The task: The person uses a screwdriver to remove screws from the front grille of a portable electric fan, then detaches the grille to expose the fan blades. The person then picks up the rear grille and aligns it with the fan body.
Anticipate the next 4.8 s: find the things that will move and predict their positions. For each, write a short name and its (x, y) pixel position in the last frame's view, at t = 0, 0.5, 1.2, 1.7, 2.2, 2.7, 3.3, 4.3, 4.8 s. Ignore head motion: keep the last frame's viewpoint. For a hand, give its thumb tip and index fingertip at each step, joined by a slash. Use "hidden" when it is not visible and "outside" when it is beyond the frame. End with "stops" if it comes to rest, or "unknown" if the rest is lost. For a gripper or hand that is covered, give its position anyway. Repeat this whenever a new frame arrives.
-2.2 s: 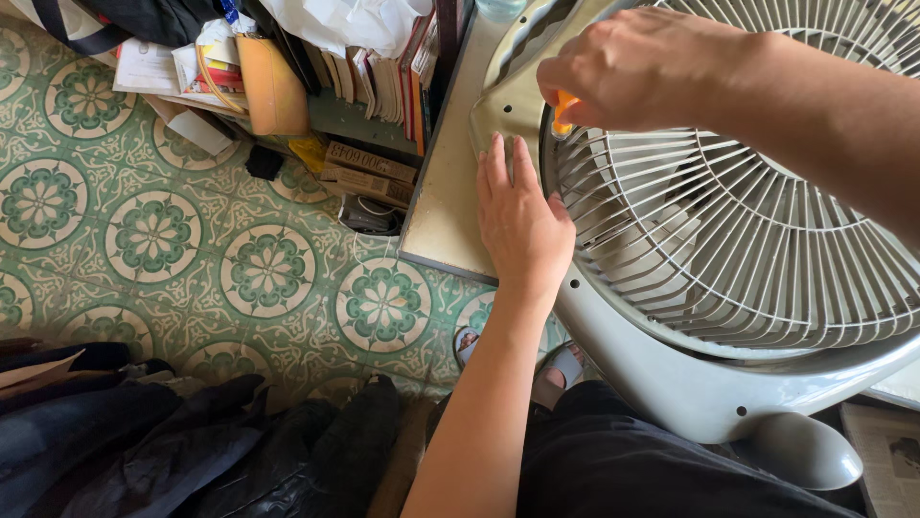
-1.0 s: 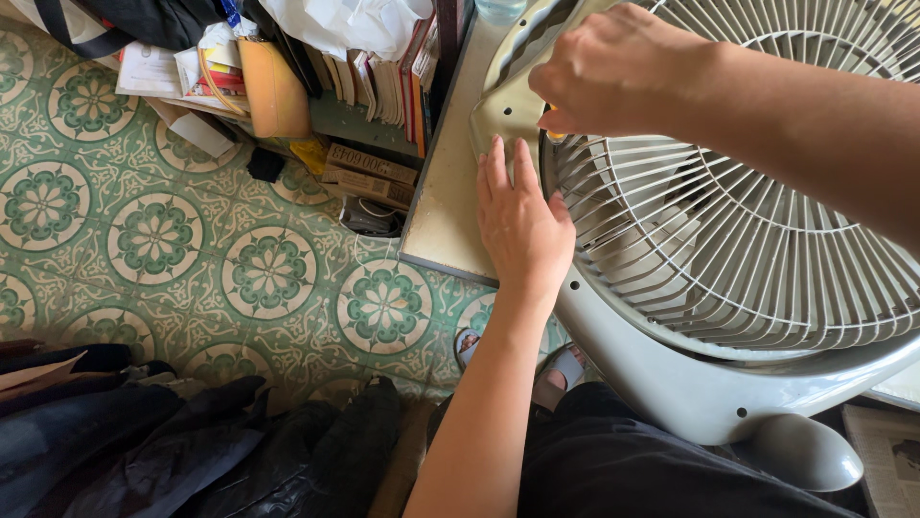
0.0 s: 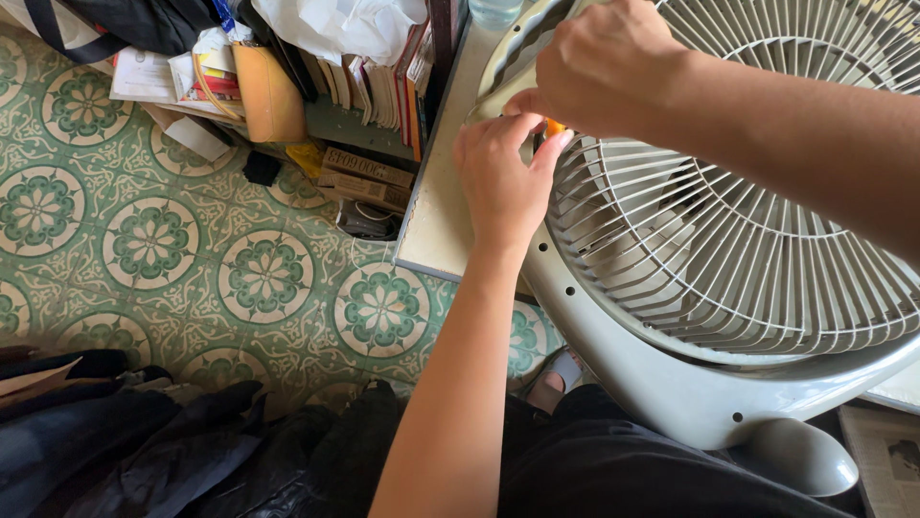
orange-handled screwdriver: (553, 125) (554, 106) (554, 121) (556, 121) (554, 109) (560, 109) (558, 112) (548, 115) (555, 106)
left hand: (565, 134)/(546, 120) (559, 128)/(544, 119) (568, 131)/(547, 106) (569, 129)/(546, 116) (564, 133)/(553, 116) (551, 136)/(540, 101) (525, 134)/(528, 107) (549, 133)/(540, 103) (565, 131)/(547, 119)
right hand: (525, 111)/(594, 93) (534, 117)/(566, 85) (527, 124)/(601, 75) (517, 97)/(593, 79) (561, 121)/(534, 77) (564, 117)/(550, 82) (544, 111)/(568, 68) (543, 79)/(590, 80) (562, 132)/(537, 95)

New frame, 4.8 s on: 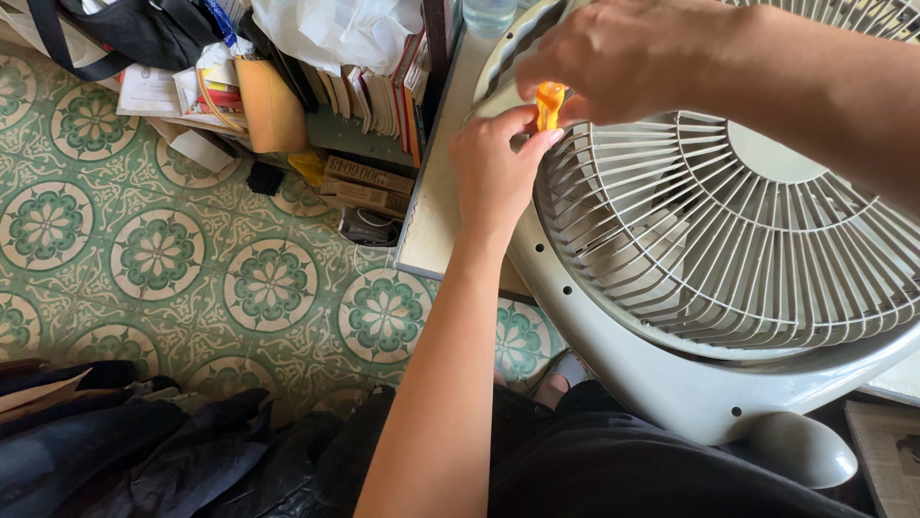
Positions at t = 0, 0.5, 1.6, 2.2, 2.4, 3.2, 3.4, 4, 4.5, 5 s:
orange-handled screwdriver: (549, 107) (552, 110) (545, 116) (543, 126) (544, 126) (545, 120) (544, 120) (542, 117) (539, 112) (544, 101)
left hand: (561, 131)/(543, 119) (520, 177)/(501, 122) (520, 177)/(502, 127) (519, 176)/(511, 133) (519, 175)/(516, 136) (520, 176)/(516, 138) (519, 177)/(515, 138) (518, 176)/(516, 137) (520, 178)/(518, 140) (530, 177)/(530, 148)
right hand: (556, 132)/(531, 96) (555, 118)/(558, 80) (534, 116)/(572, 71) (528, 106)/(580, 78) (526, 111)/(549, 88) (547, 118)/(554, 88) (544, 123)/(551, 83) (534, 120)/(553, 86) (533, 113)/(553, 86) (544, 108)/(540, 74)

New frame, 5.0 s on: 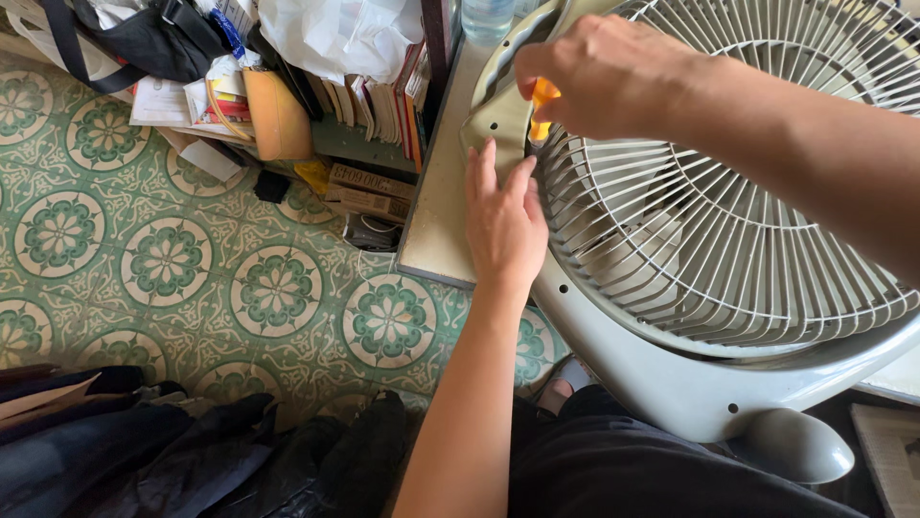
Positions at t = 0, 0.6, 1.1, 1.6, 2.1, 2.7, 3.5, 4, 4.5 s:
orange-handled screwdriver: (542, 111) (649, 45) (765, 53) (751, 102) (782, 109) (803, 143) (879, 187) outside outside
left hand: (531, 184)/(530, 156) (540, 202)/(534, 166) (533, 197)/(528, 149) (600, 119)/(600, 81) (702, 100)/(678, 97) (809, 103)/(799, 139) outside/(875, 203) outside outside
right hand: (542, 117)/(538, 85) (659, 35)/(667, 10) (795, 19)/outside (789, 66)/(785, 57) (829, 102)/(847, 110) (845, 141)/(836, 143) (873, 212)/(860, 215) outside outside

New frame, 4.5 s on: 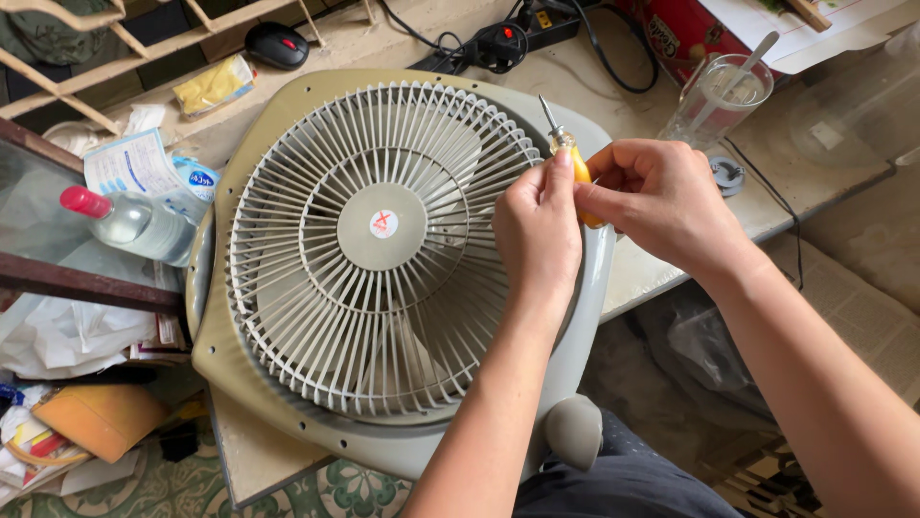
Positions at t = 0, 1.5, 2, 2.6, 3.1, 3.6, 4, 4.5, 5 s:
orange-handled screwdriver: (572, 163) (728, 167) (693, 184) (663, 190) (653, 185) (651, 182) (650, 183) (655, 177) (656, 170)
left hand: (562, 149)/(582, 172) (723, 152)/(687, 156) (738, 190)/(685, 201) (715, 185)/(653, 199) (697, 179)/(645, 199) (692, 175)/(644, 194) (689, 175)/(641, 193) (703, 170)/(667, 181) (756, 140)/(709, 124)
right hand: (577, 189)/(586, 185) (714, 195)/(730, 194) (690, 205)/(708, 206) (657, 210)/(678, 206) (656, 207)/(675, 209) (652, 206)/(674, 207) (661, 209)/(673, 202) (672, 198)/(680, 198) (678, 167)/(691, 176)

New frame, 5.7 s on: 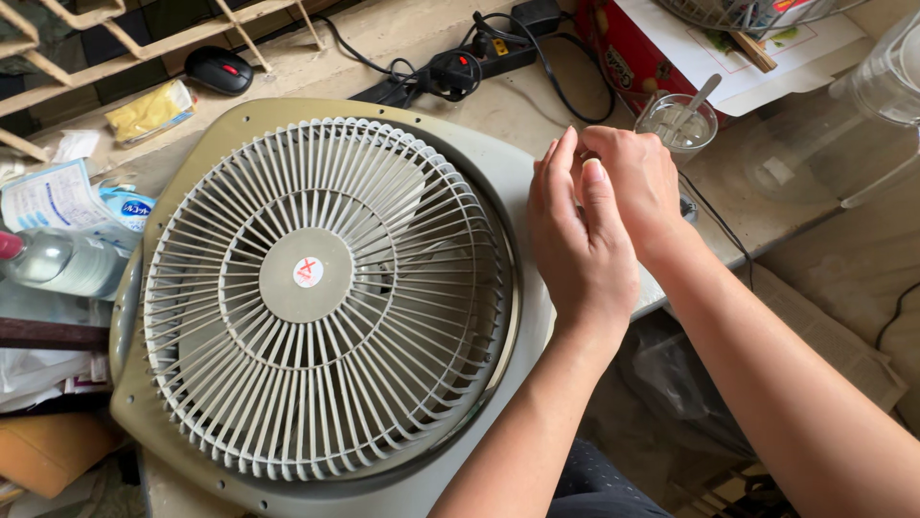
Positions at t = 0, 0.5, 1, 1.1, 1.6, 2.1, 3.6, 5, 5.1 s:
grey and beige electric fan with grille: (306, 275) (306, 275) (306, 275) (306, 275) (306, 275) (306, 275) (306, 275) (343, 253) (345, 254)
left hand: (592, 163)/(572, 132) (485, 180)/(463, 148) (405, 209)/(380, 186) (392, 216)/(364, 194) (323, 262)/(286, 250) (278, 299)/(233, 292) (198, 416)/(193, 427) (261, 424)/(207, 454) (261, 427)/(208, 455)
right hand: (576, 170)/(590, 169) (500, 172)/(505, 164) (455, 192)/(454, 158) (447, 194)/(443, 153) (403, 205)/(405, 151) (381, 198)/(389, 149) (321, 110)/(329, 92) (372, 102)/(354, 82) (382, 93)/(351, 80)

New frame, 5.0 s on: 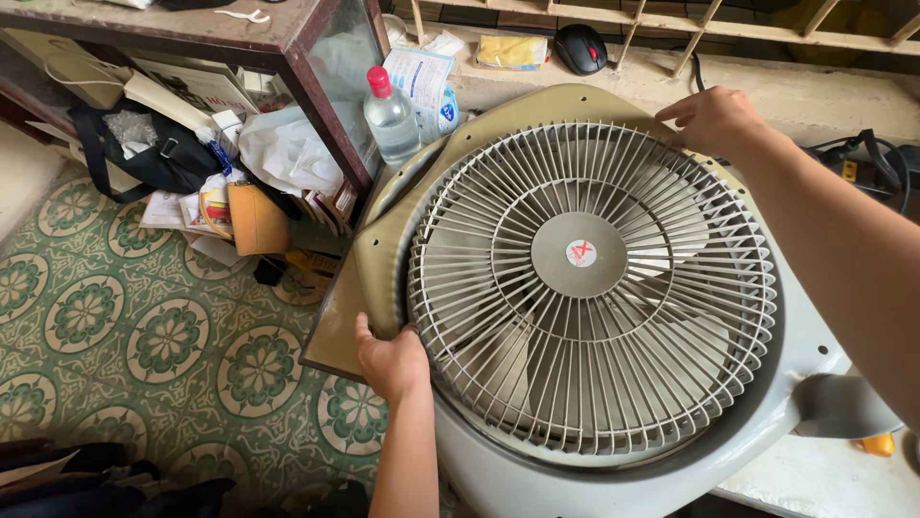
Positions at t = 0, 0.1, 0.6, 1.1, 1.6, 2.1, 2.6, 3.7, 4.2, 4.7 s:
grey and beige electric fan with grille: (578, 256) (576, 257) (572, 266) (574, 269) (573, 268) (575, 268) (575, 273) (629, 258) (666, 250) (716, 253)
left hand: (409, 329)/(358, 318) (406, 331)/(358, 319) (401, 324)/(354, 325) (399, 308)/(371, 324) (398, 306)/(373, 319) (401, 308)/(369, 320) (398, 309)/(368, 321) (392, 269)/(361, 268) (405, 237)/(374, 238) (427, 191)/(388, 183)
right hand: (664, 145)/(660, 119) (676, 142)/(656, 115) (658, 160)/(649, 130) (652, 155)/(660, 160) (652, 166)/(672, 170) (657, 164)/(672, 168) (671, 169)/(668, 162) (755, 114)/(777, 95) (846, 98)/(855, 72) outside

